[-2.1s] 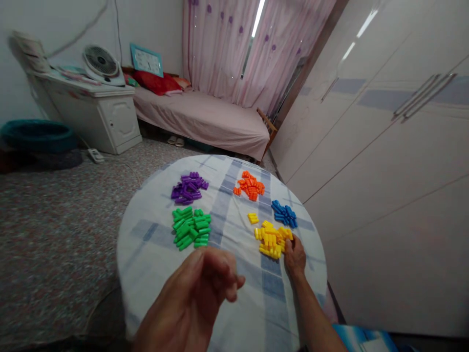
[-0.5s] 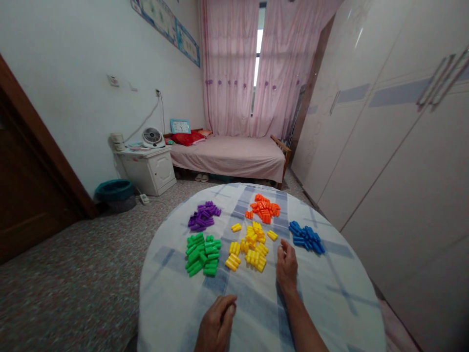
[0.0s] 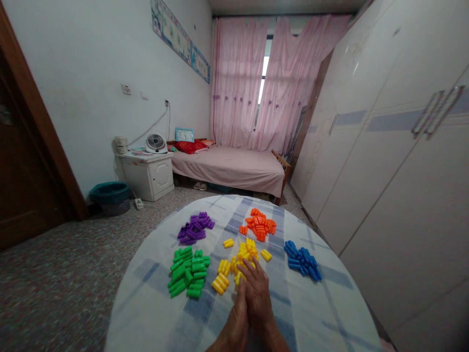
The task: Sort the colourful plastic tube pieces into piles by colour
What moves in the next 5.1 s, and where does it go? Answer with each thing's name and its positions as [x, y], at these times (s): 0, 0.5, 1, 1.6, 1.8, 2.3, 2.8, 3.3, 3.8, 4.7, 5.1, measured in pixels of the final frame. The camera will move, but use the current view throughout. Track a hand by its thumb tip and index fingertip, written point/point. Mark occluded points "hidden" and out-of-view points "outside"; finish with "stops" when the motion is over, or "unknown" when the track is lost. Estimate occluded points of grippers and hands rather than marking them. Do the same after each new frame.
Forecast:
pile of yellow tube pieces: [240, 260] [240, 260] [240, 260] [250, 270] [249, 270] [253, 275] [253, 289] stops
pile of green tube pieces: [189, 272] [190, 272] [214, 267] [230, 261] [225, 266] [231, 261] [228, 271] stops
pile of blue tube pieces: [302, 261] [302, 261] [302, 261] [302, 261] [302, 261] [302, 261] [302, 263] [277, 256] [253, 255] [255, 261] [252, 270]
left hand: [253, 280]/[267, 277] [178, 257]/[179, 250] [202, 246]/[207, 244] [225, 248]/[229, 243] [209, 265]/[209, 256] [225, 247]/[225, 240] [214, 240]/[215, 235] [218, 241]/[220, 239] stops
right hand: [247, 282]/[239, 269] [274, 269]/[267, 264] [271, 268]/[266, 264] [270, 269]/[265, 263] [268, 269]/[264, 262] [272, 271]/[268, 264] [323, 254]/[320, 253] [285, 243]/[281, 242] [258, 232]/[253, 227] [255, 233]/[250, 233] [251, 221]/[247, 219]

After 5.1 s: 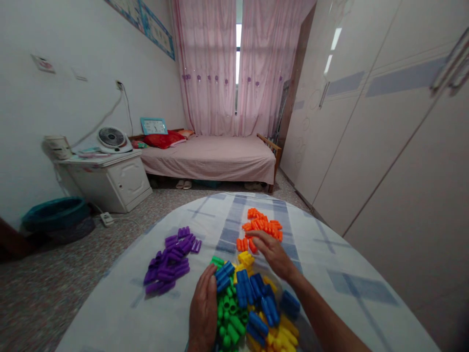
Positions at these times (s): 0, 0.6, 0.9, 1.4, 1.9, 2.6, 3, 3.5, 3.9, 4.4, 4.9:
pile of orange tube pieces: [262, 228] [257, 239] [260, 261] [263, 262] [254, 265] [266, 277] stops
pile of purple tube pieces: [171, 260] [171, 260] [171, 260] [171, 260] [171, 260] [171, 260] [180, 251] [189, 255] [197, 254] [204, 267] [207, 271]
left hand: [212, 278]/[215, 267] [211, 279]/[216, 268] [211, 279]/[215, 269] [211, 279]/[215, 269] [212, 277]/[216, 268] [211, 283]/[216, 269] [172, 268]/[171, 256] [185, 262]/[183, 251] [220, 284]/[225, 270] [183, 231]/[184, 225] [206, 236]/[207, 232]
right hand: [253, 238]/[245, 234] [245, 223]/[245, 219] [242, 246]/[242, 247] [268, 224]/[266, 221] [254, 248]/[250, 250] [314, 283]/[307, 273] [308, 281]/[302, 271] [305, 282]/[300, 271] [304, 283]/[300, 272] [303, 284]/[299, 274] [302, 283]/[298, 276]

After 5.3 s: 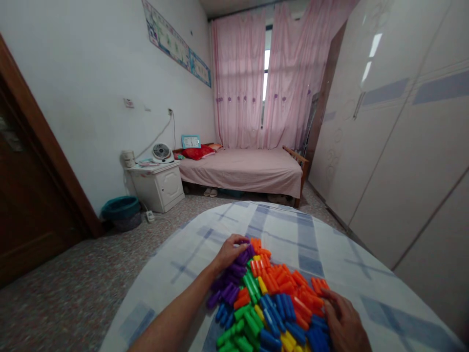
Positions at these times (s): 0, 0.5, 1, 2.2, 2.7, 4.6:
pile of yellow tube pieces: [289, 341] [289, 341] [289, 341] [289, 341] [289, 341] outside
pile of green tube pieces: [243, 330] [243, 330] [243, 330] [237, 338] [243, 351] [244, 324]
pile of blue tube pieces: [280, 315] [280, 315] [280, 315] [299, 343] [292, 349] hidden
pile of orange tube pieces: [286, 282] [286, 282] [286, 282] [294, 290] [290, 287] hidden
pile of purple tube pieces: [232, 275] [239, 276] hidden [238, 283] [247, 276] [252, 268]
left hand: [246, 245]/[249, 242] [259, 247]/[260, 241] unknown
right hand: [326, 301]/[320, 295] [326, 301]/[320, 294] [325, 300]/[319, 294] [328, 303]/[319, 293] [302, 297]/[298, 283] unknown

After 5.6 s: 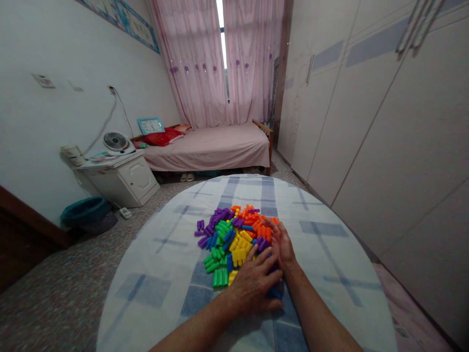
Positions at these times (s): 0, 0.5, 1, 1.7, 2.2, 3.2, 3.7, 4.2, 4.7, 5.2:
pile of yellow tube pieces: [240, 247] [235, 245] [231, 243] hidden hidden hidden hidden hidden hidden hidden
left hand: [284, 305]/[284, 277] [248, 233]/[252, 230] [207, 233]/[205, 226] [252, 219]/[254, 212] [232, 292]/[229, 251] [220, 230]/[222, 225] [208, 228]/[207, 222] [211, 227]/[210, 222] [210, 227]/[213, 223] [203, 218]/[205, 216]
right hand: [279, 221]/[265, 219] [269, 225]/[262, 219] [262, 228]/[258, 221] [259, 228]/[256, 219] [265, 226]/[259, 219] [257, 233]/[261, 220] unknown

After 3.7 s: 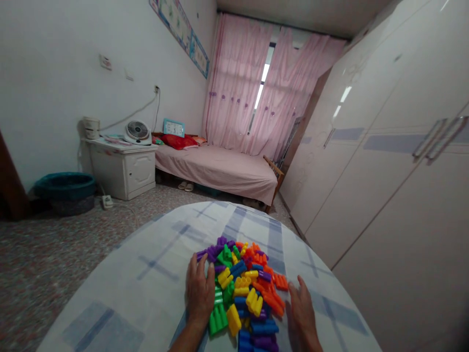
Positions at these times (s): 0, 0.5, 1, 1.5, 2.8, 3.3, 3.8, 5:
left hand: [209, 266]/[207, 255] [212, 265]/[210, 257] [213, 266]/[214, 259] [204, 249]/[205, 246] unknown

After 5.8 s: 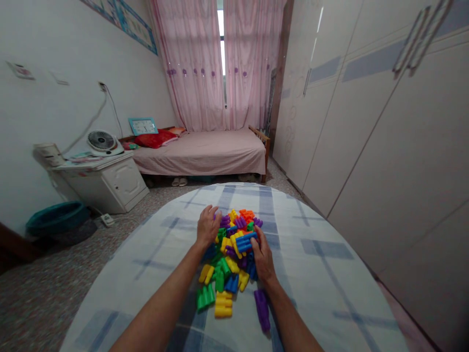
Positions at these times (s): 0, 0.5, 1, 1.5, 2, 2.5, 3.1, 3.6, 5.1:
left hand: [220, 213]/[220, 210] [230, 223]/[229, 216] [210, 240]/[214, 235] [187, 248]/[195, 244] [187, 247]/[195, 243] [189, 247]/[196, 244] [188, 247]/[196, 244] [184, 247]/[193, 242] [167, 251]/[179, 244]
right hand: [253, 239]/[255, 227] [252, 238]/[253, 228] [256, 238]/[255, 228] [263, 237]/[263, 229] [252, 209]/[254, 209] [221, 220]/[222, 218] [253, 311]/[246, 266] [215, 345]/[199, 306] [190, 306]/[182, 280]

